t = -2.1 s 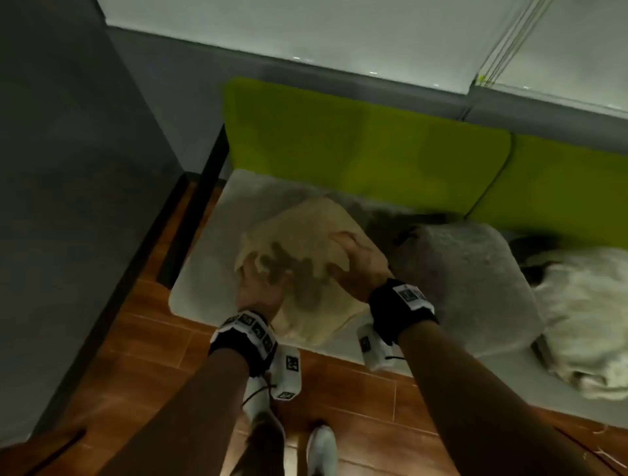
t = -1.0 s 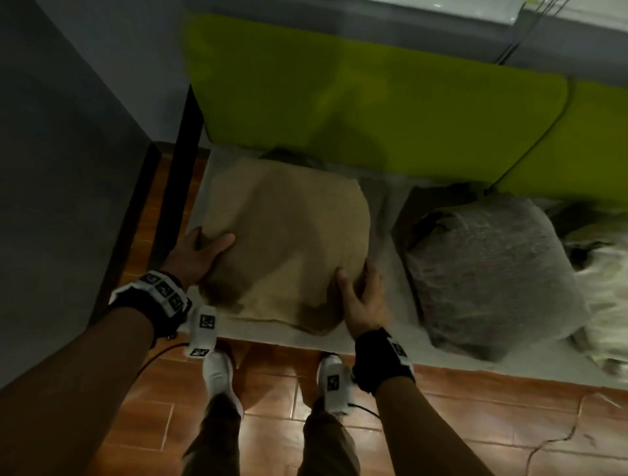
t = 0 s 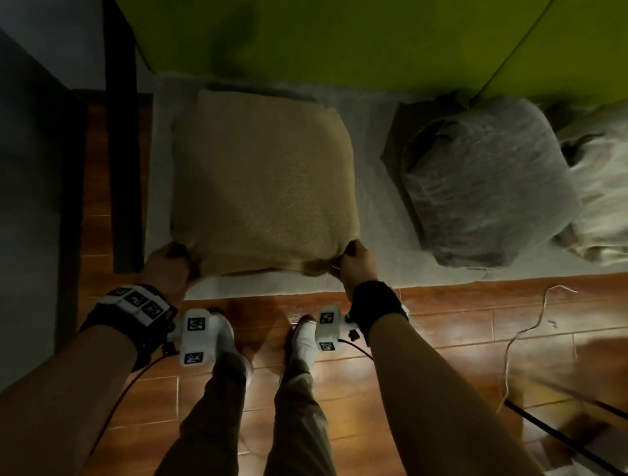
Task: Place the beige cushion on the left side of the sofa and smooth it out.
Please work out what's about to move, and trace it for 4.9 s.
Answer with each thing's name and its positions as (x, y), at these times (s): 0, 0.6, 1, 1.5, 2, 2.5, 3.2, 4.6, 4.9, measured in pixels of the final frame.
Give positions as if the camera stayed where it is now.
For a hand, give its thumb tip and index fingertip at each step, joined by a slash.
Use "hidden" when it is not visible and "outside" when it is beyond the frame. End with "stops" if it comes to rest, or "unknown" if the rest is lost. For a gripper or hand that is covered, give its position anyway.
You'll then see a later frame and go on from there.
beige cushion: (263, 183) (268, 183) (265, 192) (265, 194) (268, 200) (272, 198) (282, 194) (266, 208) (268, 203)
left hand: (198, 254)/(192, 256) (198, 255)/(200, 243) (160, 301)/(155, 294) (136, 284)/(140, 286) (158, 273)/(143, 262) (292, 258)/(275, 182) (305, 261)/(281, 191) (248, 261)/(207, 236) (172, 288)/(182, 291)
right hand: (336, 253)/(332, 238) (356, 251)/(355, 245) (373, 271)/(373, 256) (380, 261)/(379, 265) (375, 280)/(375, 271) (292, 245)/(314, 214) (329, 267)/(356, 241) (295, 249)/(310, 218) (307, 238)/(323, 202)

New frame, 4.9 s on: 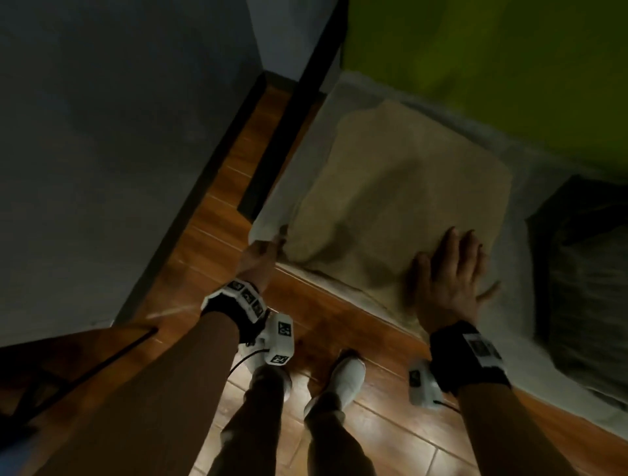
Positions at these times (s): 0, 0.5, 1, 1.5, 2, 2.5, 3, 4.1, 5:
beige cushion: (397, 206) (390, 207) (386, 205) (389, 214) (420, 211) (395, 208) (402, 188) (412, 189) (404, 206)
left hand: (276, 242)/(279, 250) (253, 246)/(257, 252) (302, 231)/(276, 195) (370, 279)/(366, 227) (399, 221)/(403, 161) (359, 224)/(357, 174) (372, 191)/(375, 154) (418, 127)/(418, 119) (364, 121)/(356, 129)
right hand: (424, 255)/(456, 229) (310, 271)/(306, 233) (403, 254)/(450, 211) (388, 273)/(422, 237) (465, 245)/(489, 202) (426, 244)/(455, 204) (469, 212)/(494, 189) (461, 172)/(469, 147) (544, 165)/(546, 151)

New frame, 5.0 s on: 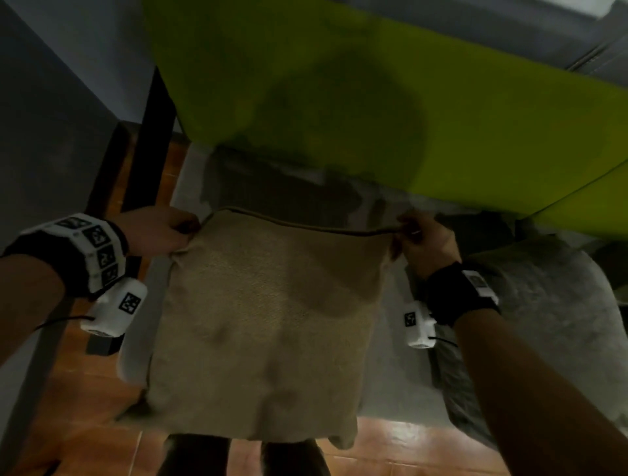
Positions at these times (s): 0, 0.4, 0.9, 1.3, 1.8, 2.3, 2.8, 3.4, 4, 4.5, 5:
beige cushion: (267, 329) (272, 328) (272, 334) (261, 323) (259, 325) (268, 307) (263, 302) (263, 300) (257, 300) (264, 304) (264, 319)
left hand: (203, 238)/(200, 240) (208, 239)/(220, 231) (188, 251)/(205, 239) (146, 169)/(153, 168) (247, 255)/(255, 199) (252, 283)/(248, 226) (245, 254)/(258, 206) (246, 280)/(267, 235) (244, 281)/(271, 234) (231, 259)/(227, 222) (208, 195)/(203, 186)
right hand: (399, 236)/(399, 219) (401, 253)/(398, 247) (404, 254)/(401, 242) (404, 256)/(401, 248) (337, 287)/(335, 247) (321, 286)/(329, 241) (346, 256)/(359, 220) (313, 280)/(317, 242) (341, 263)/(348, 227) (343, 270)/(350, 240) (385, 230)/(384, 223)

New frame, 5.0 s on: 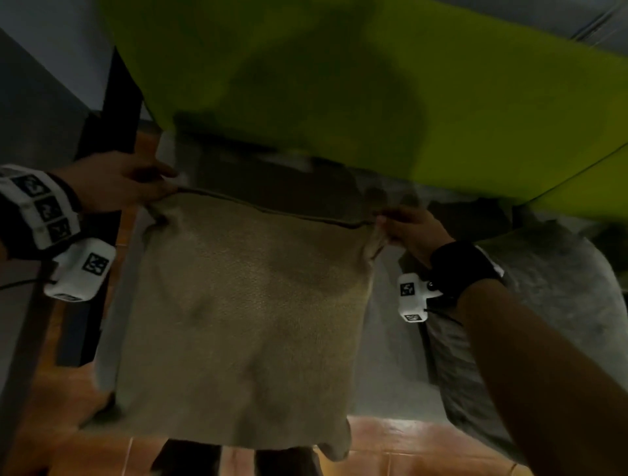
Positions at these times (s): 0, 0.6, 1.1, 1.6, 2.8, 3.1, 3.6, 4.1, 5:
beige cushion: (247, 322) (246, 321) (246, 314) (243, 303) (246, 311) (252, 304) (258, 302) (258, 320) (249, 114)
left hand: (178, 188)/(174, 178) (186, 226)/(182, 193) unknown
right hand: (377, 221)/(376, 213) (364, 254)/(366, 224) (355, 287)/(358, 254) (369, 319)/(362, 321) (320, 397)/(336, 346) (360, 369)/(363, 343) (357, 348)/(348, 344) (361, 309)/(374, 298) (282, 167)/(352, 106)

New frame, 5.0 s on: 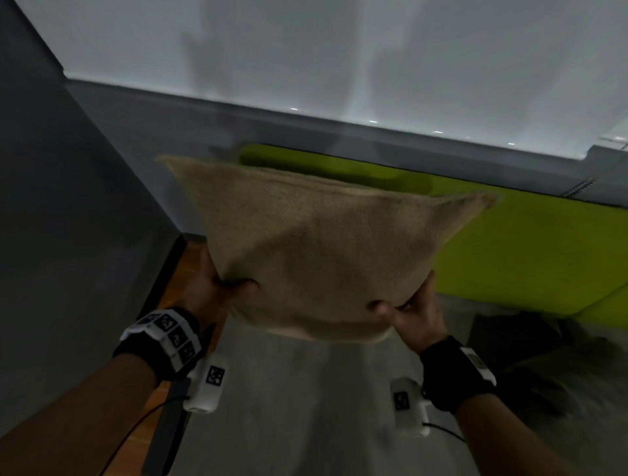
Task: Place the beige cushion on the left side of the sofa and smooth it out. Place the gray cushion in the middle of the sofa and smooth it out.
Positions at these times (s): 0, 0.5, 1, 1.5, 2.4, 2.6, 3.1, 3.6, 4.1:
beige cushion: (322, 250) (314, 254) (309, 257) (329, 280) stops
gray cushion: (564, 407) (564, 407) (564, 407) (564, 407) outside outside outside (590, 471) (575, 469)
left hand: (258, 285)/(223, 225) (264, 272)/(228, 223) (250, 273)/(227, 247) (510, 428)/(522, 418) outside/(559, 393) outside/(539, 450) outside outside outside
right hand: (374, 309)/(411, 257) (350, 303)/(391, 246) (369, 330)/(404, 286) outside outside outside outside outside outside

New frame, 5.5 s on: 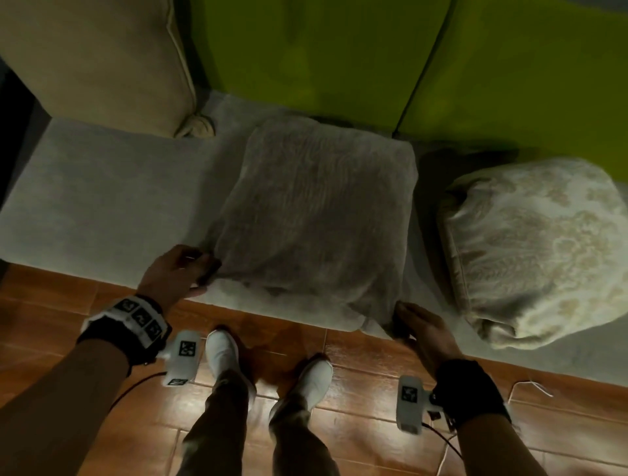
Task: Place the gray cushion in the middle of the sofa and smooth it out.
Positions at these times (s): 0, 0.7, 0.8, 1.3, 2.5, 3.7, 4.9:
left hand: (207, 255)/(204, 255) (219, 253)/(224, 267) (211, 250)/(217, 252) (206, 270)/(210, 263) (181, 292)/(178, 278) (201, 271)/(185, 264) (309, 270)/(301, 187)
right hand: (395, 308)/(391, 304) (394, 304)/(392, 308) (398, 305)/(397, 305) (400, 318)/(402, 323) (397, 314)/(399, 320) (389, 322)/(398, 307) (339, 257)/(371, 222)

